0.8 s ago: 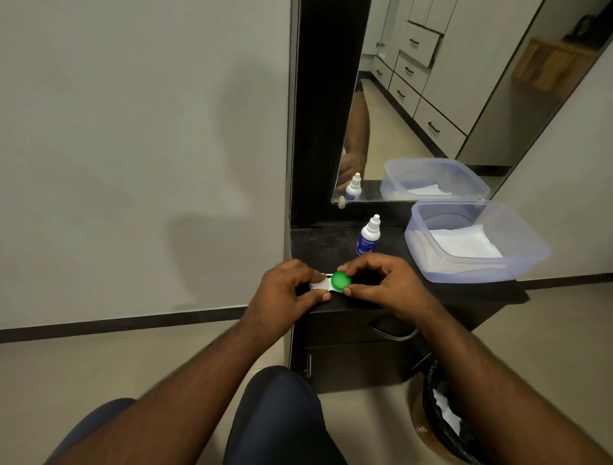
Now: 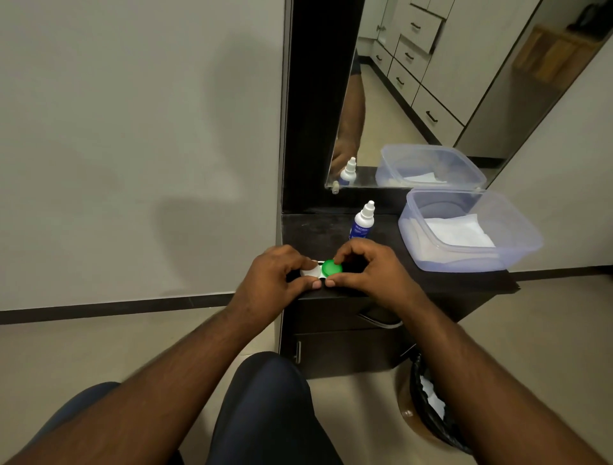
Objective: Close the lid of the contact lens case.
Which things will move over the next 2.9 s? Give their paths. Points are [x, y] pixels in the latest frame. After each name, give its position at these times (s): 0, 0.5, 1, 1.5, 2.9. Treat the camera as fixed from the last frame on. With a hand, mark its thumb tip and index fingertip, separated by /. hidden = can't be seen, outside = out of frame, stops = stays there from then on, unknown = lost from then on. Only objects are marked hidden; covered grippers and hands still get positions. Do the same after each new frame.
left hand: [320, 281]/[317, 261] [321, 280]/[318, 260] [322, 281]/[318, 262] [322, 280]/[317, 260] [322, 284]/[313, 237]
right hand: [329, 281]/[335, 264] [336, 276]/[332, 256] [332, 279]/[326, 259] [328, 281]/[329, 264] [328, 282]/[328, 245]

